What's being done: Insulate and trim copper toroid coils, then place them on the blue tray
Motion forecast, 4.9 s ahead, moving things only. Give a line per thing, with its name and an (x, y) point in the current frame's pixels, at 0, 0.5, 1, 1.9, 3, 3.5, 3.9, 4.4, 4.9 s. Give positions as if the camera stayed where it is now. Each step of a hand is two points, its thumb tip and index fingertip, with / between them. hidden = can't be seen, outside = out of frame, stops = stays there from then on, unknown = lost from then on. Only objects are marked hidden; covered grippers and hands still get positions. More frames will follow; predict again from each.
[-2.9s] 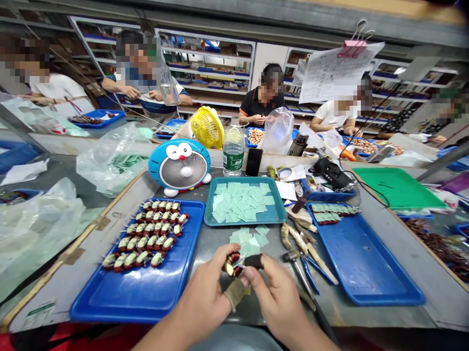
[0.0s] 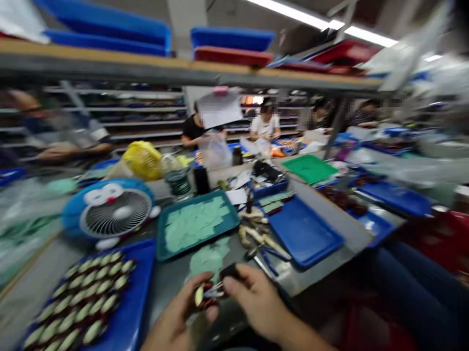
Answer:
copper toroid coil: (206, 295) (189, 289) (181, 286) (177, 287) (177, 280) (176, 283) (175, 286) (180, 282) (182, 288)
left hand: (213, 307)/(211, 278) (200, 299)/(198, 278) (192, 295)/(189, 275) (187, 294)/(181, 275) (189, 283)/(179, 273) (190, 285)/(181, 273) (187, 287)/(177, 275) (190, 290)/(187, 268) (194, 299)/(191, 275)
right hand: (219, 285)/(215, 291) (198, 275)/(201, 276) (187, 278)/(186, 273) (189, 285)/(186, 285) (262, 264)/(266, 276) (247, 295)/(243, 293) (235, 285)/(235, 277) (201, 274)/(199, 272) (187, 282)/(186, 274)

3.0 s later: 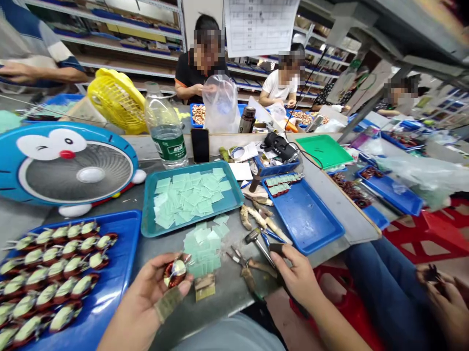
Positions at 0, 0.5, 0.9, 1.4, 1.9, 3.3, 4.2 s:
copper toroid coil: (175, 274) (174, 278) (171, 278) (178, 272) (182, 284) (195, 299) (186, 262)
left hand: (192, 282)/(176, 261) (194, 285)/(179, 261) (188, 283)/(172, 260) (190, 282)/(186, 254) (197, 295)/(192, 265) (197, 314)/(198, 296) (201, 271)/(185, 250)
right hand: (272, 254)/(275, 265) (249, 277)/(244, 274) (238, 268)/(239, 260) (206, 268)/(202, 263) (189, 282)/(186, 267) (207, 309)/(202, 285) (264, 259)/(263, 257)

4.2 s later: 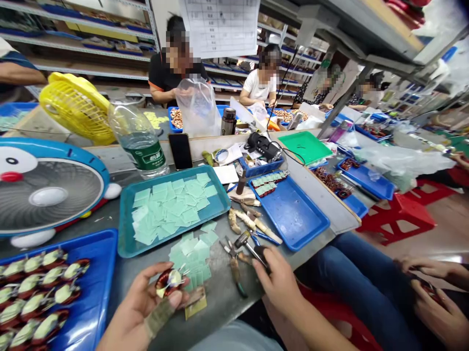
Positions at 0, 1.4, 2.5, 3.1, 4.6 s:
copper toroid coil: (169, 283) (147, 331) outside outside (132, 342)
pliers with worn taped handles: (234, 259) (203, 273) (205, 290) (190, 303) (169, 314)
left hand: (185, 291)/(169, 268) (161, 338)/(155, 312) outside/(108, 345) outside/(112, 349) outside/(149, 309)
right hand: (256, 264)/(255, 261) (189, 297)/(192, 283) (217, 286)/(206, 282) (199, 306)/(199, 306) (141, 342)/(148, 321)

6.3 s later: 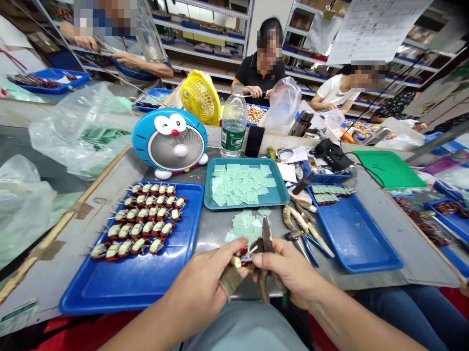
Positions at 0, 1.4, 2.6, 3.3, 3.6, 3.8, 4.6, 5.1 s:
copper toroid coil: (240, 258) (235, 247) (236, 241) (233, 232) (232, 229) (233, 242) (222, 254) (207, 249)
pliers with worn taped handles: (266, 252) (259, 236) (265, 233) (272, 241) (275, 244) (276, 245) (260, 242) (252, 242)
left hand: (239, 271)/(248, 243) (244, 262)/(248, 241) (240, 255)/(242, 229) unknown
right hand: (251, 258)/(247, 258) (244, 246)/(242, 245) (247, 243)/(241, 239) unknown

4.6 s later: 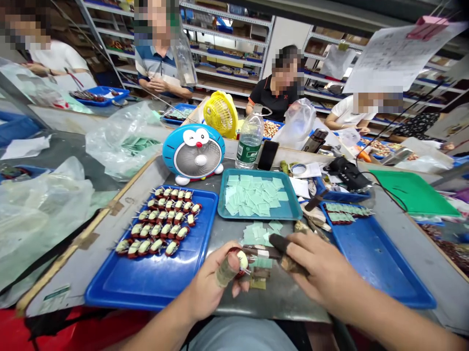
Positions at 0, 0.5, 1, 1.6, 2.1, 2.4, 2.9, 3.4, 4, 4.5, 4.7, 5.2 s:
copper toroid coil: (238, 261) (226, 254) (221, 258) (215, 262) (224, 270) (226, 256) (229, 262) (236, 262) (239, 261) (232, 271) (239, 279) (249, 285)
pliers with worn taped handles: (273, 254) (265, 253) (262, 246) (259, 252) (259, 258) (272, 256) (263, 264) (267, 268) (269, 259) (274, 267) (278, 276) (287, 287)
left hand: (234, 254)/(247, 265) (221, 254)/(241, 252) (212, 249)/(237, 262) (205, 255)/(230, 270) (217, 267)/(235, 276) (229, 267)/(237, 256) (236, 276)/(241, 257) (245, 271)/(245, 250) (247, 270)/(245, 252) (236, 275)/(246, 276) (240, 283)/(251, 289) (251, 288)/(259, 291)
right hand: (288, 264)/(284, 267) (269, 265)/(270, 267) (274, 249)/(268, 250) (274, 260)/(265, 259) (271, 263)/(265, 264) (273, 266)/(274, 265) (274, 279)/(274, 283) (275, 282)/(276, 287) (287, 279)/(272, 267) (286, 278)/(282, 277) (291, 280)/(278, 272) (300, 290)/(291, 285)

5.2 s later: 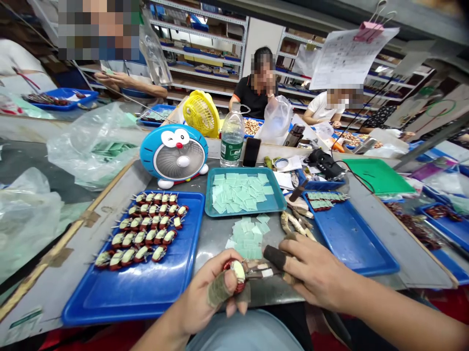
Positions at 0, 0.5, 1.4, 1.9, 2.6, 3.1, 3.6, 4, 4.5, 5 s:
copper toroid coil: (235, 274) (239, 279) (228, 263) (230, 258) (232, 277) (238, 264) (231, 251) (240, 257) (247, 262) (251, 270)
pliers with worn taped handles: (273, 272) (271, 265) (267, 257) (270, 258) (267, 266) (263, 261) (278, 255) (273, 264) (274, 264) (284, 260)
left hand: (235, 276)/(245, 279) (239, 281)/(252, 288) (232, 267)/(239, 274) (236, 266)/(241, 263) (238, 289)/(243, 289) (248, 274)/(246, 263) (232, 258)/(240, 241) (247, 271)/(241, 243) (252, 276)/(247, 249) (264, 283)/(259, 280)
right hand: (285, 273)/(277, 270) (280, 270)/(263, 257) (271, 266)/(267, 262) (277, 265)/(274, 263) (278, 268)/(274, 268) (274, 268)/(266, 264) (272, 271)/(273, 269) (276, 281)/(273, 275) (282, 278)/(282, 277) (298, 270)/(299, 271)

